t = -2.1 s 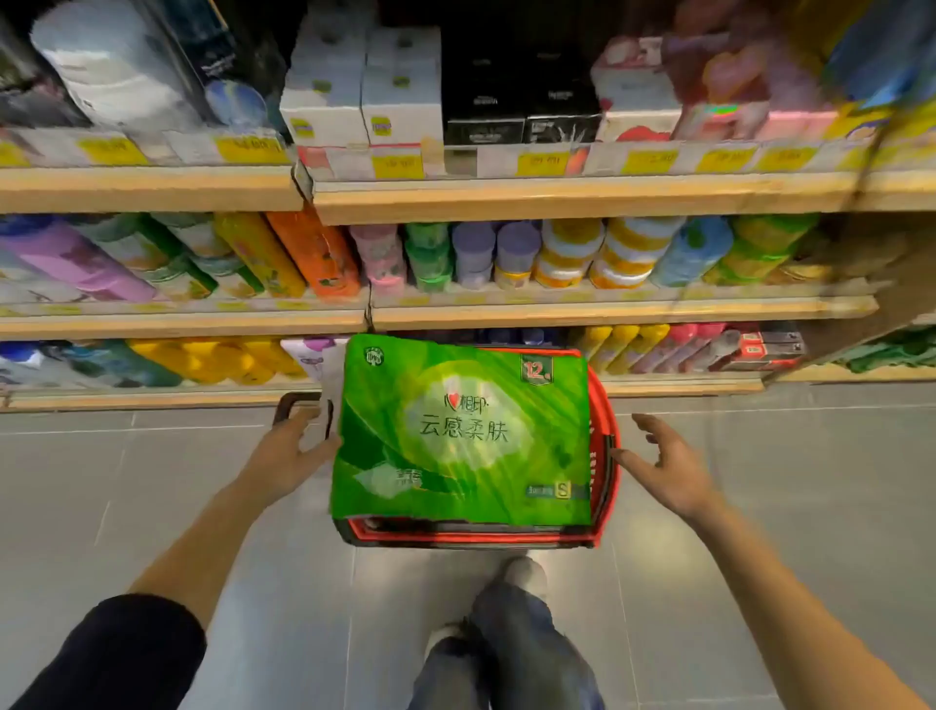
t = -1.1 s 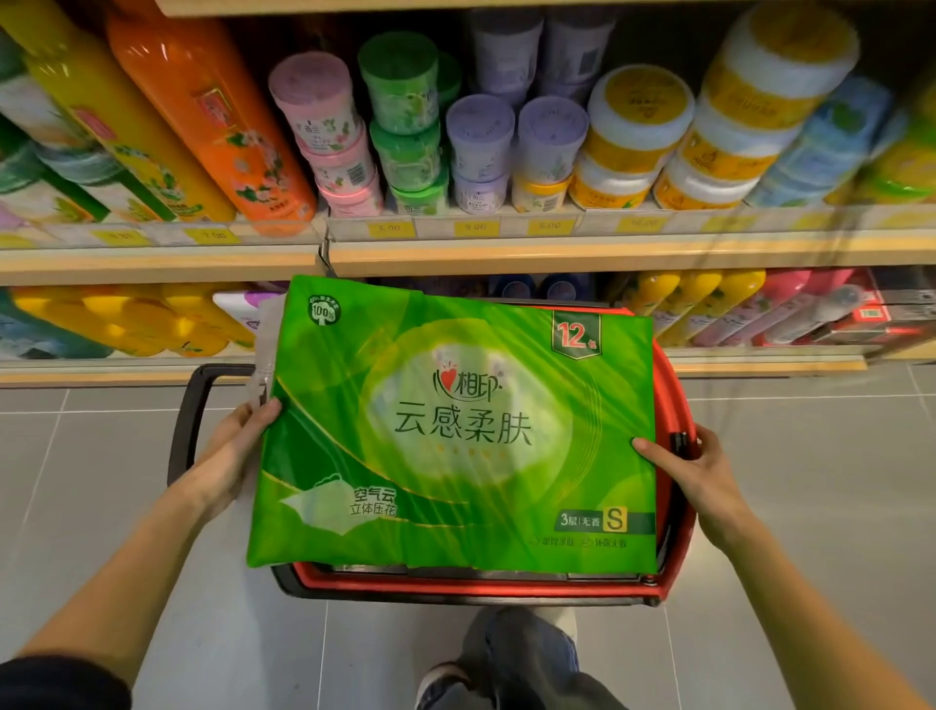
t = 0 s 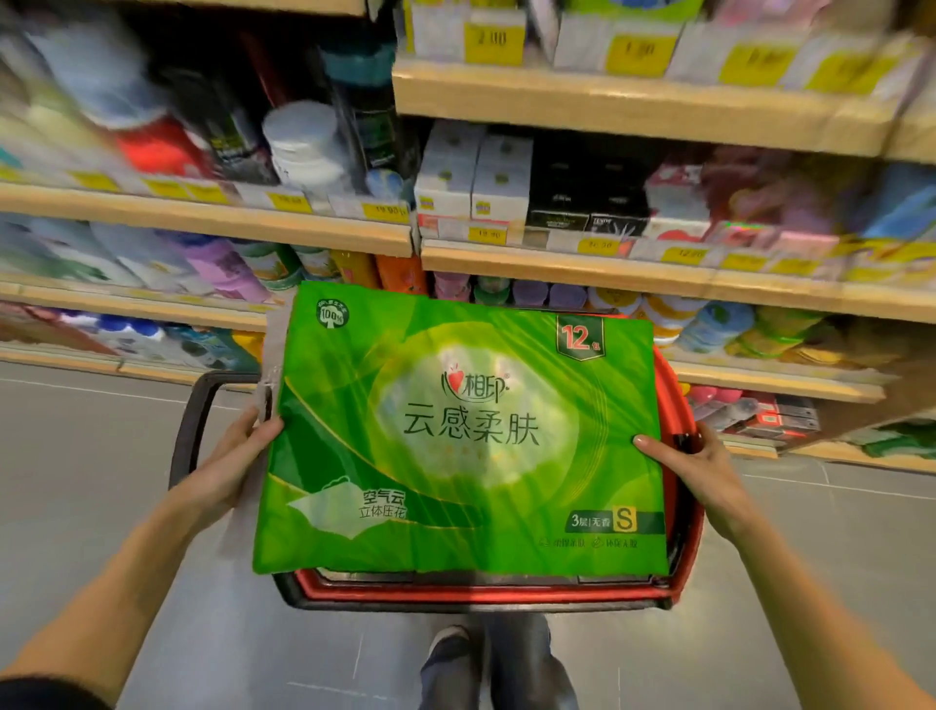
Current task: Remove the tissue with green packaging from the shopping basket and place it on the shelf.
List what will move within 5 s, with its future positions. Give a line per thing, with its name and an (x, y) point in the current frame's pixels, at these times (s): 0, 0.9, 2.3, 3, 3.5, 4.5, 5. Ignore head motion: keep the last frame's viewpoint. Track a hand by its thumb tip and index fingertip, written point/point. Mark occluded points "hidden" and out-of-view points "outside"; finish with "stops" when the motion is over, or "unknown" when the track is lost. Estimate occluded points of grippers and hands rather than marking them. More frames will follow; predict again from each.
red shopping basket: (480, 466) outside hidden hidden hidden hidden outside
green tissue pack: (465, 433) outside hidden hidden hidden hidden outside
right hand: (637, 452)/(658, 422) (297, 386)/(379, 190) outside outside outside outside outside

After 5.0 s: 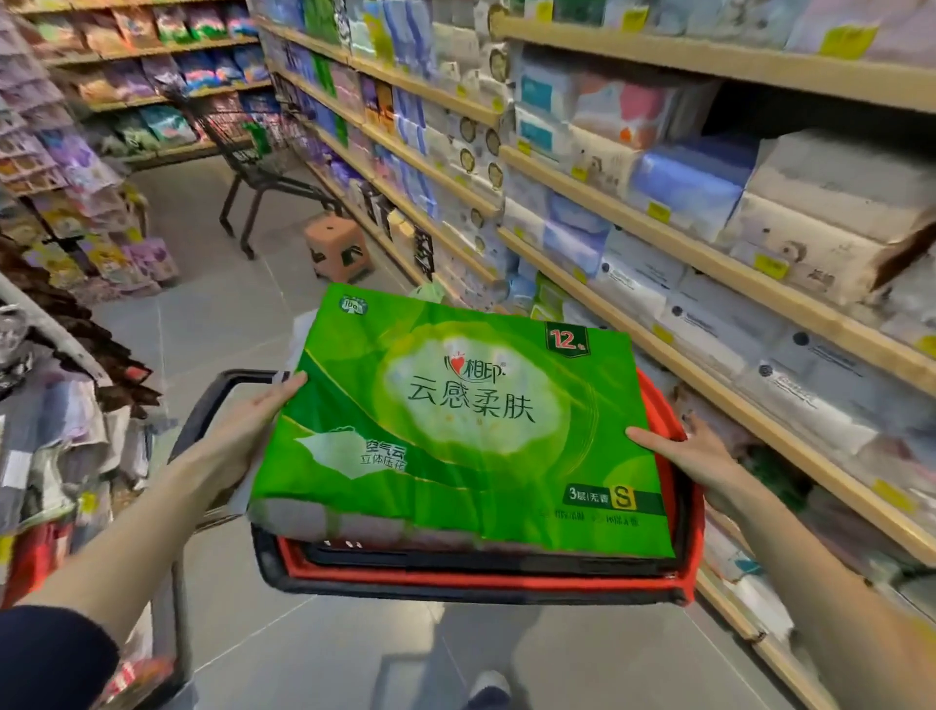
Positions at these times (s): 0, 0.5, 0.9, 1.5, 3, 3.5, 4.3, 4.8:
red shopping basket: (480, 480) (488, 376) (463, 356) (488, 383) (538, 426) stops
green tissue pack: (468, 413) (490, 336) (479, 327) (496, 368) (547, 414) (548, 412) (554, 398) (569, 314)
left hand: (310, 383)/(323, 399) (383, 285)/(391, 308) (421, 270)/(424, 280) (461, 314)/(466, 323) (517, 357)/(515, 347) (518, 375)/(527, 348) (519, 370)/(532, 339) (522, 284)/(536, 243)
right hand: (621, 427)/(661, 410) (595, 357)/(670, 371) (538, 365)/(592, 411) (538, 415)/(573, 453) (577, 448)/(606, 467) (565, 449)/(613, 455) (574, 422)/(624, 424) (597, 351)/(663, 336)

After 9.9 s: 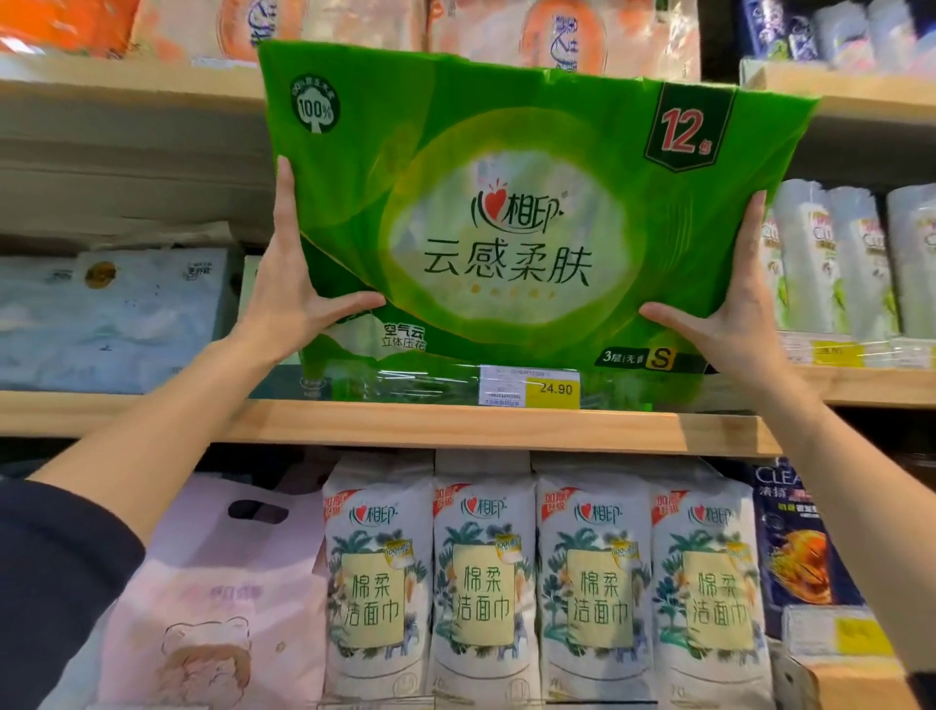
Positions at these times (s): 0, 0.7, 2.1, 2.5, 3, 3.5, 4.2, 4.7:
green tissue pack: (519, 239) (513, 251) (503, 270) (497, 281) (501, 279) (508, 277) (508, 277) hidden
left hand: (387, 293)/(278, 160) (386, 317)/(283, 179) (394, 313)/(337, 179) (388, 316)/(343, 194) (388, 313)/(347, 196) (355, 282)/(311, 194) outside/(28, 384) outside
right hand: (640, 299)/(760, 195) (638, 316)/(743, 204) (607, 314)/(657, 196) (604, 321)/(639, 219) (611, 320)/(644, 220) (646, 302)/(685, 218) (460, 590)/(533, 423) outside

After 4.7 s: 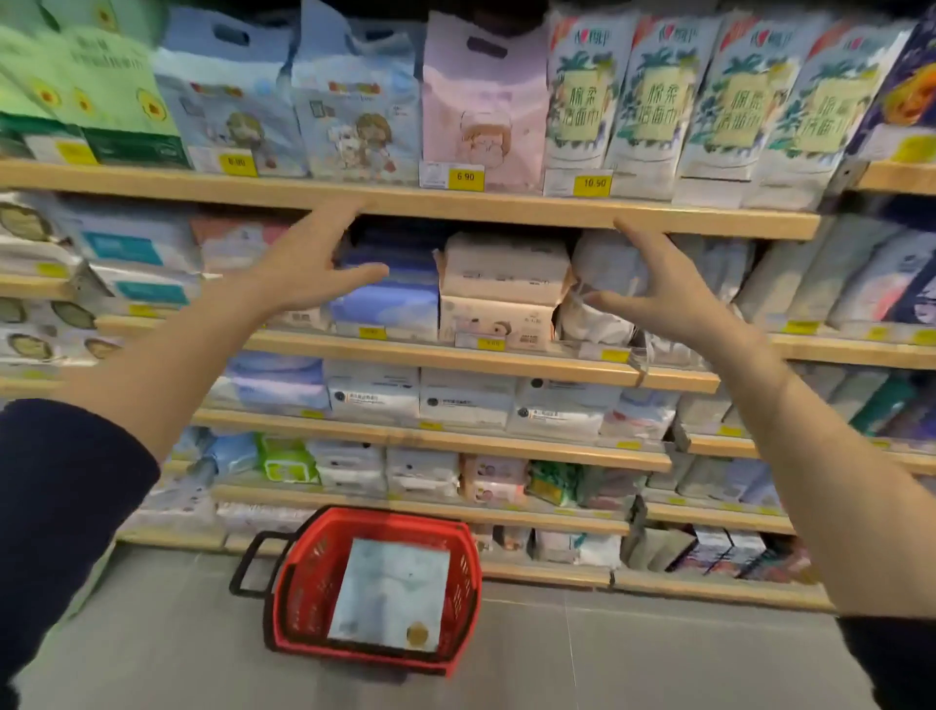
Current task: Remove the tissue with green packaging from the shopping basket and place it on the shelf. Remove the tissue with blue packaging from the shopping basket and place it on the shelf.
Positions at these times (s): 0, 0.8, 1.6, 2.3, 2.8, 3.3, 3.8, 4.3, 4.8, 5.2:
light blue tissue pack: (390, 594) (390, 594) (390, 594) (388, 602) (382, 582) (353, 506) (295, 367) (251, 217) (296, 65) outside
left hand: (387, 270)/(373, 201) (301, 517)/(302, 456) (330, 588)/(330, 542) (360, 618)/(350, 568) (354, 596)/(341, 540) (319, 518)/(302, 457) (241, 387)/(216, 296) (208, 249)/(123, 112) (238, 113)/outside outside
right hand: (586, 296)/(614, 218) (438, 521)/(465, 456) (397, 580)/(441, 551) (404, 628)/(440, 573) (402, 613)/(439, 556) (376, 536)/(429, 473) (351, 411)/(413, 318) (334, 276)/(402, 134) (389, 142)/outside outside

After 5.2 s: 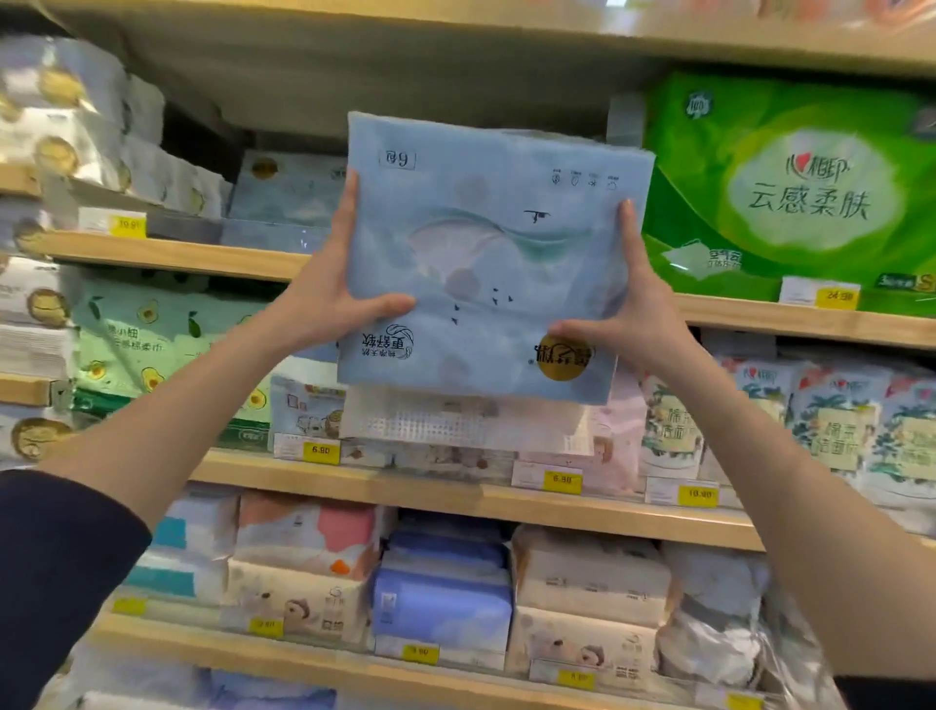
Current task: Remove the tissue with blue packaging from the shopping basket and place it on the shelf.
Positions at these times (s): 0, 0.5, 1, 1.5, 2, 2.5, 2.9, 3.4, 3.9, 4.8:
light blue tissue pack: (490, 259) (344, 132) (298, 114) (305, 122) (302, 113) (312, 122) (326, 155) (349, 179) (370, 193) (363, 192)
left hand: (411, 300)/(349, 175) (297, 172)/(224, 45) (280, 145)/(213, 32) (284, 132)/(236, 27) (277, 121)/(220, 18) (304, 154)/(235, 51) (318, 194)/(263, 96) (336, 205)/(295, 111) (351, 213)/(329, 131) (328, 205)/(320, 163)
right hand: (550, 324)/(627, 197) (439, 195)/(516, 59) (404, 160)/(467, 39) (388, 153)/(459, 24) (402, 149)/(467, 21) (408, 175)/(476, 60) (410, 212)/(468, 105) (422, 222)/(464, 121) (438, 230)/(462, 144) (448, 220)/(469, 172)

